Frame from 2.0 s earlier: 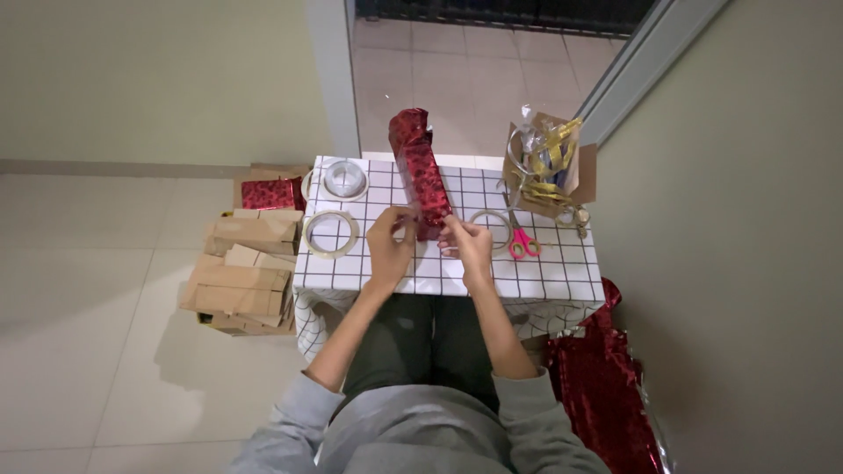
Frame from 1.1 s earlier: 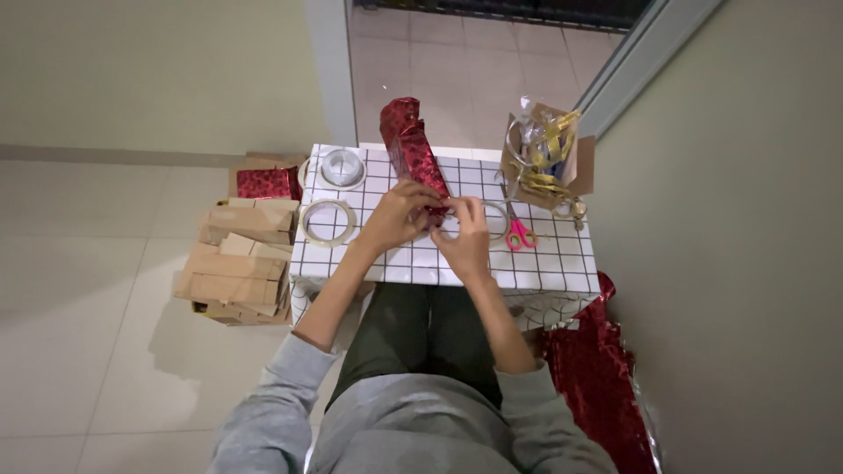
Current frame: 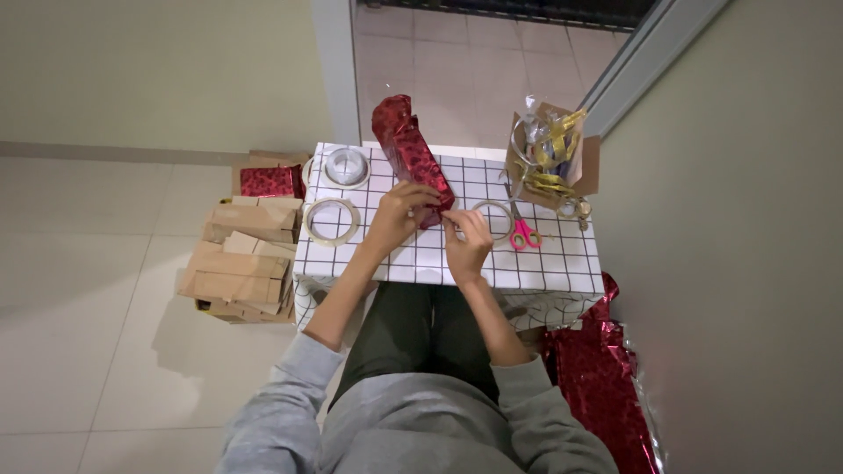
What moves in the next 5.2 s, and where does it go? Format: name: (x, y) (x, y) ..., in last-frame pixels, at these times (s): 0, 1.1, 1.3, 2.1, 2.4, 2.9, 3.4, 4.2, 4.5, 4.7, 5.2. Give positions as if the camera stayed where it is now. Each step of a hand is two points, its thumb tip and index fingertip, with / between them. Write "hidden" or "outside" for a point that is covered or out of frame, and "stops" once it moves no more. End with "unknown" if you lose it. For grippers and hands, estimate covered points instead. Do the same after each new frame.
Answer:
left hand: (429, 209)/(440, 207) (422, 207)/(436, 204) (420, 208)/(437, 200) (420, 211)/(446, 194) (435, 218)/(449, 195) (434, 215)/(450, 197) (435, 213)/(451, 191) (442, 217)/(451, 196) (439, 208)/(450, 194) (437, 209)/(443, 201) (435, 209)/(430, 206)
right hand: (444, 214)/(440, 214) (440, 219)/(460, 204) (438, 219)/(460, 199) (435, 220)/(450, 198) (444, 216)/(449, 199) (449, 216)/(452, 199) (454, 217)/(461, 207) (447, 204)/(451, 198) (452, 196)/(454, 191) (445, 211)/(449, 187) (438, 200)/(444, 195)

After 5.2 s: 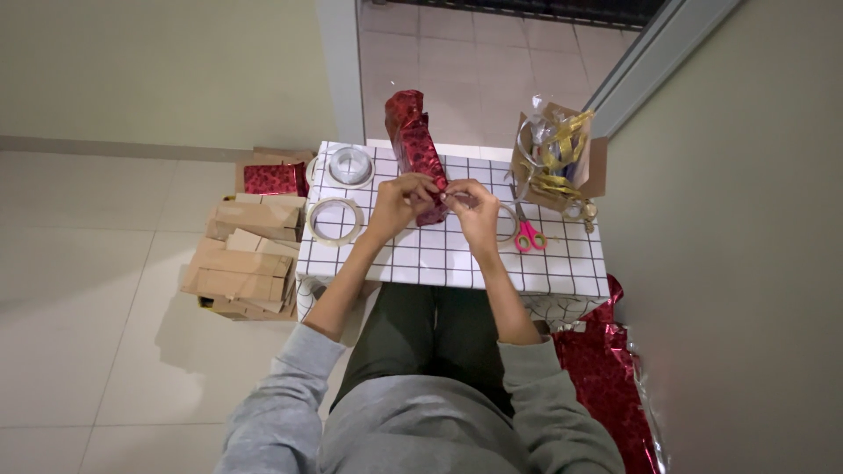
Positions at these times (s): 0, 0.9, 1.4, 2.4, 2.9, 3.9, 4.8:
box wrapped in red foil paper: (416, 157) (418, 157) (416, 157) (415, 150) (413, 153) (433, 168) (443, 159)
left hand: (436, 207)/(431, 204) (432, 207)/(435, 204) (429, 205)/(433, 207) (438, 216)/(449, 198) (434, 205)/(447, 194) (423, 194)/(414, 176) (429, 208)/(431, 174)
right hand: (439, 198)/(445, 193) (438, 207)/(441, 201) (437, 207)/(439, 210) (440, 212)/(441, 209) (419, 223)/(451, 194) (441, 210)/(453, 181) (459, 203)/(454, 175)

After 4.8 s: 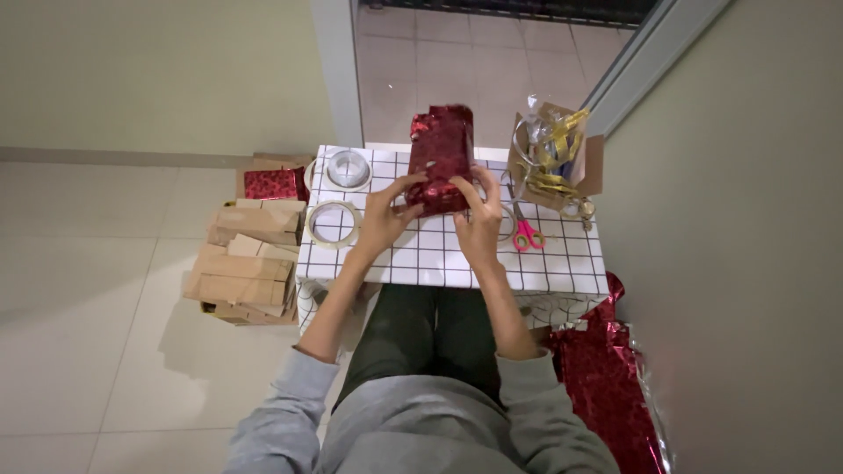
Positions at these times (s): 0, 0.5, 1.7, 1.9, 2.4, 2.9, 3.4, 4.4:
box wrapped in red foil paper: (440, 161) (430, 165) (432, 164) (441, 164) (433, 162) (429, 159) (427, 155) (422, 157)
left hand: (427, 209)/(428, 177) (431, 232)/(425, 210) (435, 208)/(443, 193) (434, 210)/(436, 192) (436, 207)/(437, 198) (436, 206)/(439, 205) (432, 202)/(442, 203) (425, 218)/(444, 207)
right hand: (457, 204)/(450, 177) (453, 217)/(429, 191) (446, 239)/(451, 221) (445, 227)/(447, 218) (529, 217)/(537, 215) (548, 210)/(547, 216) (560, 210)/(559, 211) (448, 218)/(450, 208)

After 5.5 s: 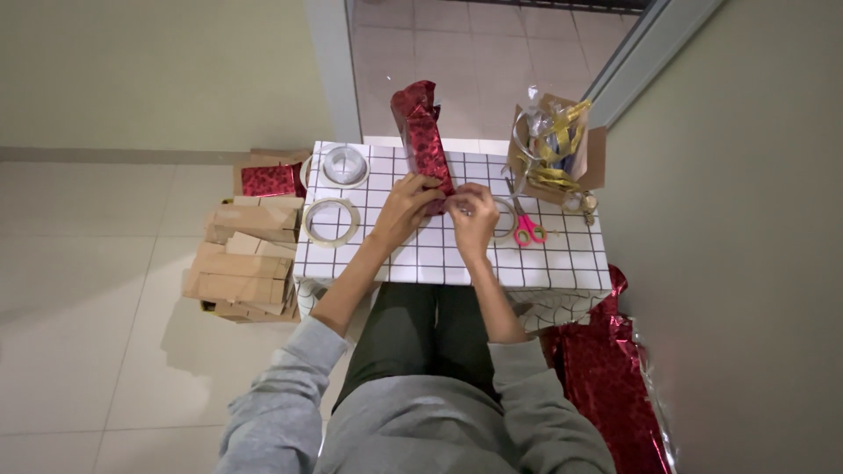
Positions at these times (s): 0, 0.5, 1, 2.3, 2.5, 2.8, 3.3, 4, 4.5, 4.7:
box wrapped in red foil paper: (423, 147) (423, 148) (432, 149) (440, 159) (441, 162) (441, 163) (443, 176) (440, 165) (446, 163) (459, 158)
left hand: (433, 198)/(445, 200) (423, 195)/(442, 199) (427, 178)/(418, 147) (437, 197)/(417, 174) (440, 203)/(421, 175) (442, 191)/(417, 153) (419, 181)/(422, 154) (482, 159)/(456, 141) (478, 169)/(458, 128) (457, 182)/(449, 153)
right hand: (447, 201)/(448, 199) (454, 199)/(452, 184) (450, 197)/(452, 181) (433, 199)/(459, 172) (437, 204)/(460, 174) (434, 213)/(462, 170) (451, 201)/(474, 151) (434, 188)/(479, 149) (430, 195)/(477, 160) (442, 175)/(485, 159)

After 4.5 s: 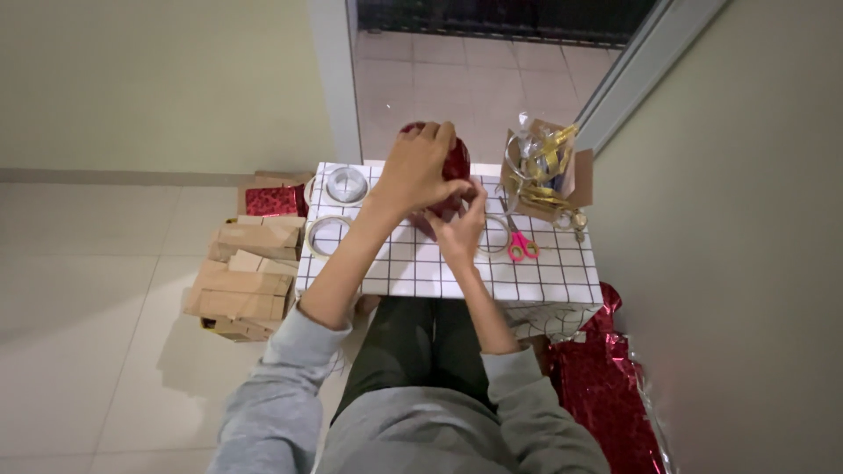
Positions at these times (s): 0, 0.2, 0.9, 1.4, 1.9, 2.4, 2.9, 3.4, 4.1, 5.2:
left hand: (467, 187)/(448, 148) (447, 199)/(439, 172) (427, 183)/(440, 184) (432, 199)/(433, 191) (429, 205)/(426, 193) (447, 190)/(436, 175) (435, 154)/(433, 158) (456, 186)/(437, 178) (437, 187)/(443, 159) (419, 172)/(437, 158)
right hand: (423, 212)/(467, 179) (434, 193)/(475, 178) (432, 198)/(469, 184) (446, 195)/(470, 191) (442, 198)/(465, 196) (438, 200)/(464, 196) (433, 207)/(471, 194) (426, 210)/(454, 194) (418, 217)/(452, 192) (426, 216)/(464, 176)

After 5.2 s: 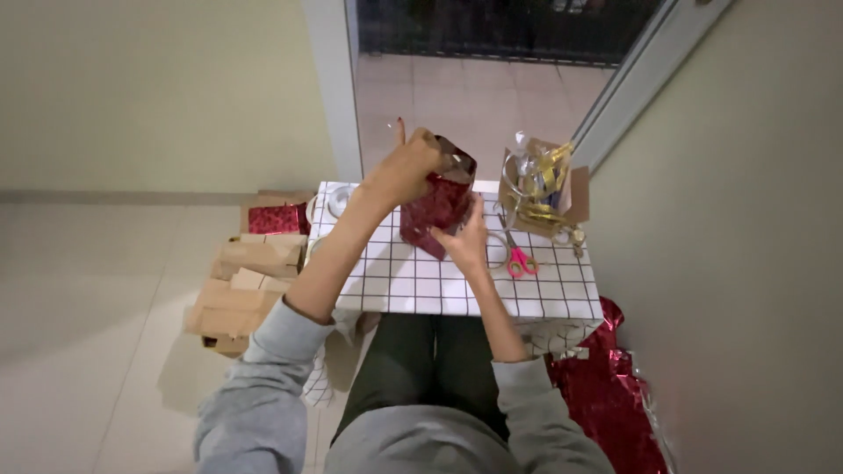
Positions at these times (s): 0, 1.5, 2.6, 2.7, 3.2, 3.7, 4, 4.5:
left hand: (421, 188)/(438, 175) (448, 166)/(465, 143) (459, 208)/(453, 190) (453, 209)/(456, 191) (452, 180)/(467, 163) (447, 193)/(464, 144) (449, 192)/(469, 145) (433, 175)/(426, 157)
right hand: (428, 231)/(464, 192) (436, 234)/(463, 182) (446, 213)/(469, 184) (447, 212)/(469, 181) (444, 226)/(458, 181) (434, 232)/(454, 184) (427, 232)/(445, 203) (437, 214)/(467, 185)

